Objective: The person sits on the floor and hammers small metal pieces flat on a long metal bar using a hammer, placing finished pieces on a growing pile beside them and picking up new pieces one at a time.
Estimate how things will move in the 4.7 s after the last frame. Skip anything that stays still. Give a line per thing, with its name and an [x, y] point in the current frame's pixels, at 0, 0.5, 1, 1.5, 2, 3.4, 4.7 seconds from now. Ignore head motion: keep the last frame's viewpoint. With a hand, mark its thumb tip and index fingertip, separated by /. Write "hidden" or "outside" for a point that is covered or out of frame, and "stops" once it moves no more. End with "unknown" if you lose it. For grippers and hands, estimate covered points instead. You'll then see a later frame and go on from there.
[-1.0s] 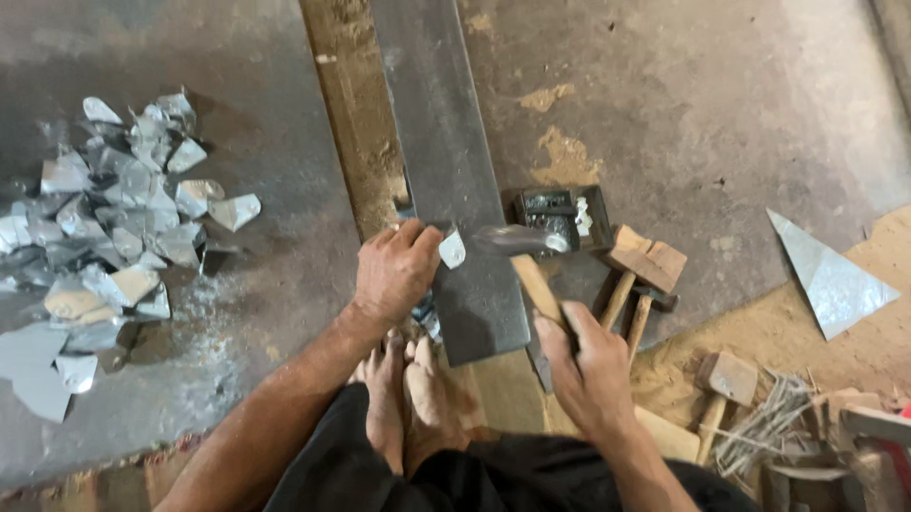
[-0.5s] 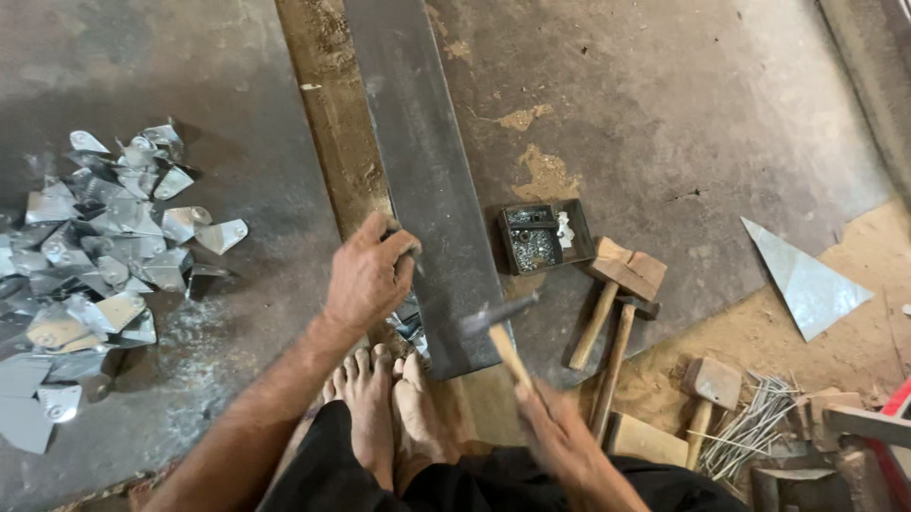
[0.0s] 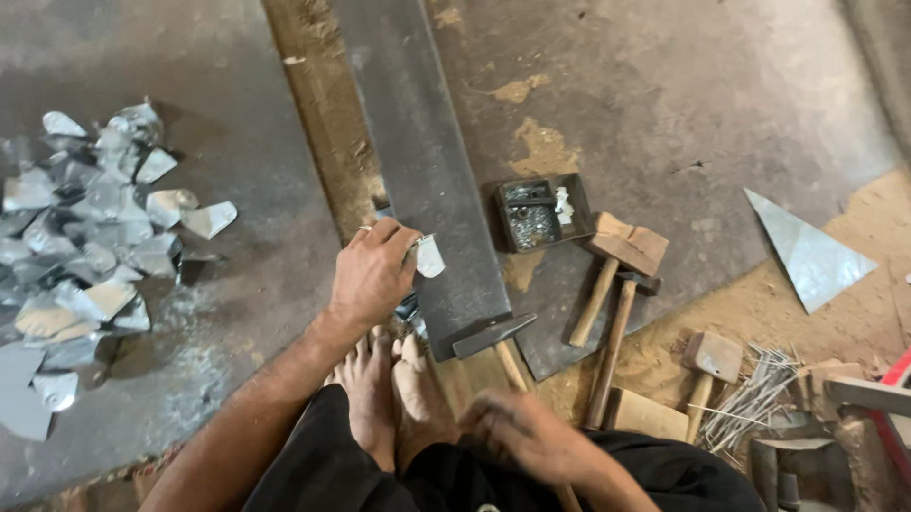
steel-headed hammer with wooden handle: [514, 373] [514, 373] [514, 373] [519, 354] [486, 291] [526, 320] [556, 388]
small bent sheet-metal piece: [426, 255] [390, 217] [428, 241] [433, 250] [431, 251] [434, 249] [265, 263]
left hand: [414, 250]/[418, 234] [388, 219]/[384, 214] [419, 239]/[410, 231] [420, 249]/[414, 244] [417, 250]/[415, 243] [416, 252]/[412, 250] [268, 251]/[263, 236]
right hand: [486, 421]/[472, 421] [444, 254]/[440, 244] [521, 295]/[508, 295] [534, 410]/[545, 402] [504, 337]/[524, 340] [507, 329]/[509, 331] [586, 461]/[587, 469]

